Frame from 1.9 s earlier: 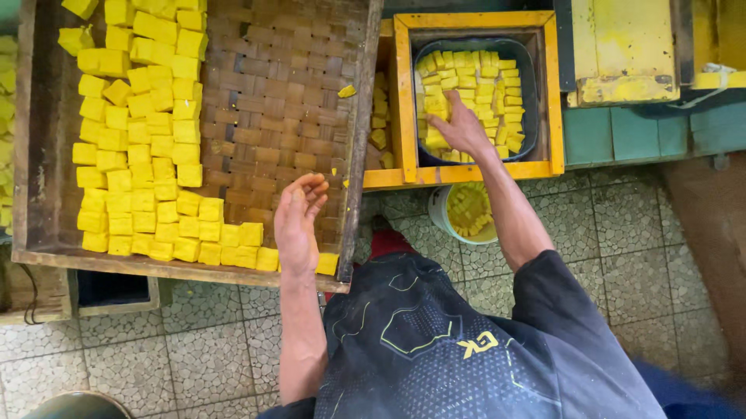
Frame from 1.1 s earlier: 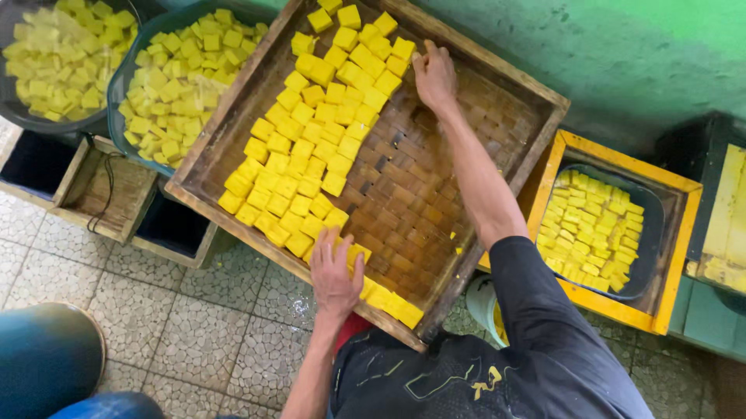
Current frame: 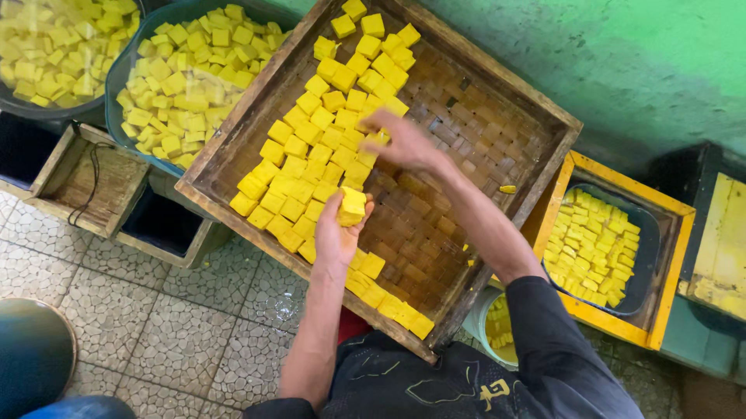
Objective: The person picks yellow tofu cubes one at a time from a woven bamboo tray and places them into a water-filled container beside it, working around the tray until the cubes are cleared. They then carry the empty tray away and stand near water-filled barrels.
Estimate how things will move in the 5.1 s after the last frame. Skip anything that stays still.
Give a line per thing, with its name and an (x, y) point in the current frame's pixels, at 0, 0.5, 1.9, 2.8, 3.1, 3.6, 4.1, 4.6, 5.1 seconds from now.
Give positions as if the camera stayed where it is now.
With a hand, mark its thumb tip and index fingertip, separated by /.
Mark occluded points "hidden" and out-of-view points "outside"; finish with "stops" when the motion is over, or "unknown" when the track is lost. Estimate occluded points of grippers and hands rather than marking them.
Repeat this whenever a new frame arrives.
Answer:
small stack of yellow tofu cubes: (352, 206) (342, 214) (577, 201) hidden hidden hidden hidden hidden hidden
small stack of yellow tofu cubes: hidden hidden (376, 142) (376, 142) (371, 144) (367, 165) (327, 223) (329, 234) (330, 226)
small stack of yellow tofu cubes: hidden hidden hidden hidden hidden hidden hidden (390, 90) (376, 110)
left hand: (336, 190)/(350, 187) (324, 207)/(343, 195) (389, 235)/(403, 225) (324, 241)/(336, 230) (316, 244)/(327, 235) (313, 245)/(323, 234) (314, 208)/(322, 199) (317, 223)/(330, 214) (320, 213)/(338, 203)
right hand: (361, 147)/(366, 121) (375, 127)/(383, 111) (581, 174)/(569, 188) (376, 139)/(383, 128) (373, 151)/(378, 137) (361, 173)/(370, 156) (331, 201)/(324, 168) (385, 77)/(394, 68) (373, 114)/(382, 98)

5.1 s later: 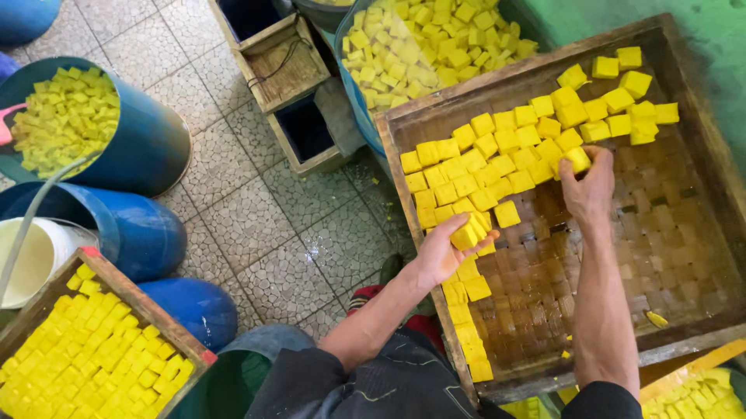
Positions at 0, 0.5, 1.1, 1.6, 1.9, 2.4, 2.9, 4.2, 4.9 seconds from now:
small stack of yellow tofu cubes: (470, 233) (478, 220) (639, 377) outside hidden hidden hidden hidden hidden
small stack of yellow tofu cubes: (575, 161) (551, 234) (644, 355) outside hidden hidden hidden hidden hidden
small stack of yellow tofu cubes: hidden (566, 173) (566, 173) (566, 173) (566, 173) (565, 172) (543, 188) hidden hidden
small stack of yellow tofu cubes: hidden hidden hidden hidden hidden hidden hidden (445, 268) (451, 231)
left hand: (463, 215)/(482, 217) (462, 196)/(486, 196) (594, 319)/(613, 317) (543, 311)/(557, 304) (476, 252)/(482, 242) (497, 226)/(526, 213) (488, 225)/(499, 211) (437, 269)/(438, 246) (446, 237)/(451, 218)
right hand: (570, 162)/(590, 153) (535, 245)/(580, 216) (648, 365)/(657, 343) outside outside (557, 174)/(577, 168) (527, 193)/(558, 173) outside (506, 187)/(522, 180)

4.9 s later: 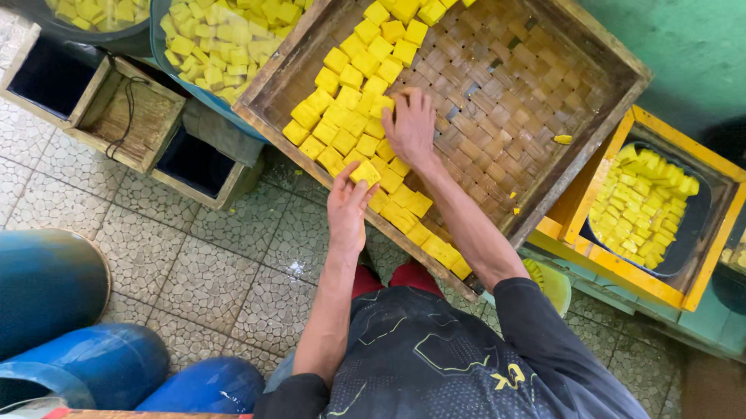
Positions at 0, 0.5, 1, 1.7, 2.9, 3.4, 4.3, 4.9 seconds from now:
small stack of yellow tofu cubes: (365, 175) (359, 177) (348, 174) (360, 160) hidden hidden hidden hidden
small stack of yellow tofu cubes: hidden (404, 164) (381, 147) (404, 142) hidden hidden hidden hidden
left hand: (363, 182)/(357, 163) (334, 159)/(352, 152) (321, 163)/(334, 153) (317, 152)/(344, 134) (466, 194)/(476, 185) (409, 170)/(420, 165) (397, 192)/(391, 176) (397, 185)/(392, 173)
right hand: (385, 107)/(393, 93) (403, 166)/(411, 154) (374, 156)/(385, 139) (402, 163)/(412, 121) (568, 233)/(584, 237) (584, 234)/(580, 239) outside outside

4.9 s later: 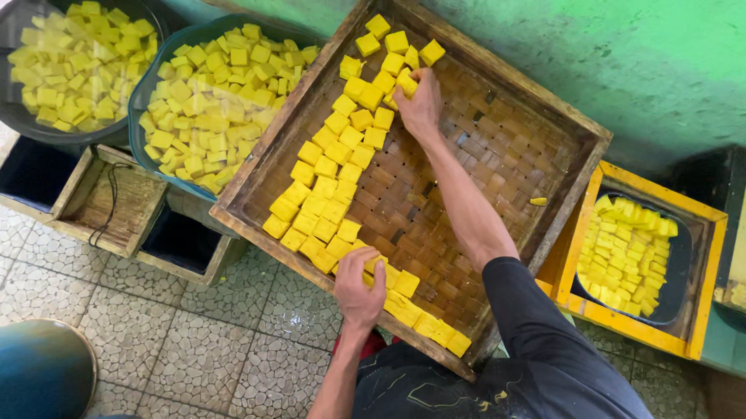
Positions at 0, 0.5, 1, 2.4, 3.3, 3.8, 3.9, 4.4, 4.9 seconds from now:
small stack of yellow tofu cubes: (407, 83) (341, 217) (334, 216) (638, 282) hidden hidden hidden hidden hidden
small stack of yellow tofu cubes: hidden (395, 98) (386, 124) (638, 282) hidden hidden hidden hidden hidden
left hand: (380, 261)/(374, 250) (339, 222)/(335, 206) (337, 225)/(327, 207) (466, 259)/(479, 247) (377, 262)/(381, 246) (376, 267)/(366, 251) (377, 266)/(368, 250) (381, 266)/(374, 252) (377, 257)/(372, 246)
right hand: (391, 80)/(410, 65) (395, 89)/(405, 75) (382, 128)/(389, 115) (630, 286)/(629, 269) (612, 309)/(607, 295) (421, 110)/(427, 102) (400, 84)/(409, 81) (391, 48)/(397, 33) (377, 61)/(388, 50)

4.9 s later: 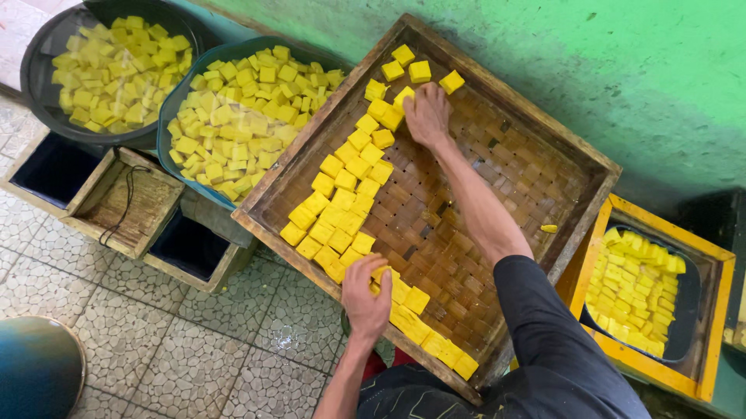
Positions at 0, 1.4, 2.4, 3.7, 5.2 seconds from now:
small stack of yellow tofu cubes: (404, 99) (330, 231) (650, 300) hidden hidden
small stack of yellow tofu cubes: (386, 114) (356, 135) (655, 301) hidden hidden
left hand: (388, 273)/(384, 262) (307, 232)/(316, 219) (388, 291)/(378, 274) (405, 290)/(395, 274) (321, 214)/(323, 206)
right hand: (400, 88)/(410, 79) (351, 147)/(355, 121) (641, 317)/(648, 286) (390, 126)/(397, 115) (332, 168)/(343, 143)

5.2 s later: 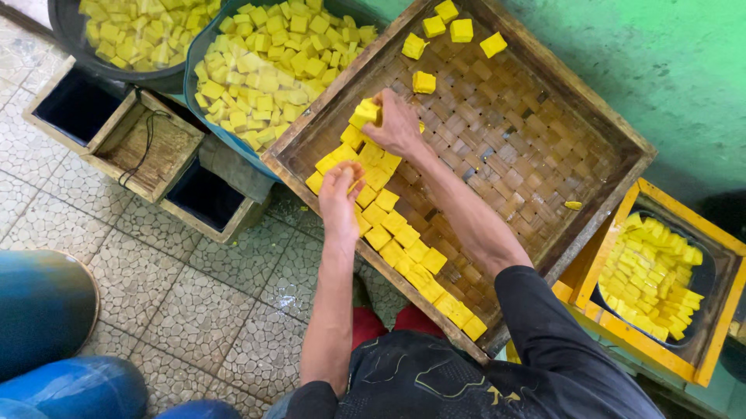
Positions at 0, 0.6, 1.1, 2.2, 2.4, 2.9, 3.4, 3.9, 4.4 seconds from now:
small stack of yellow tofu cubes: (366, 113) (361, 189) (543, 261) hidden hidden hidden hidden hidden hidden
small stack of yellow tofu cubes: hidden (396, 168) (543, 261) hidden hidden hidden hidden hidden hidden
small stack of yellow tofu cubes: hidden hidden hidden hidden hidden (402, 235) (385, 215) (352, 230) (347, 248)
left hand: (347, 170)/(349, 163) (333, 177)/(357, 167) (455, 259)/(451, 233) (400, 246)/(394, 234) (403, 247)/(394, 232) (347, 265)/(342, 254) (336, 257)/(334, 248) (337, 220)/(349, 211) (330, 238)/(342, 231)
right hand: (362, 124)/(375, 100) (398, 181)/(407, 165) (545, 272)/(539, 244) (684, 277)/(697, 267) (556, 238)/(561, 227) (403, 243)/(414, 226) (382, 220)/(388, 202) (375, 162)/(379, 145) (382, 168)/(392, 151)

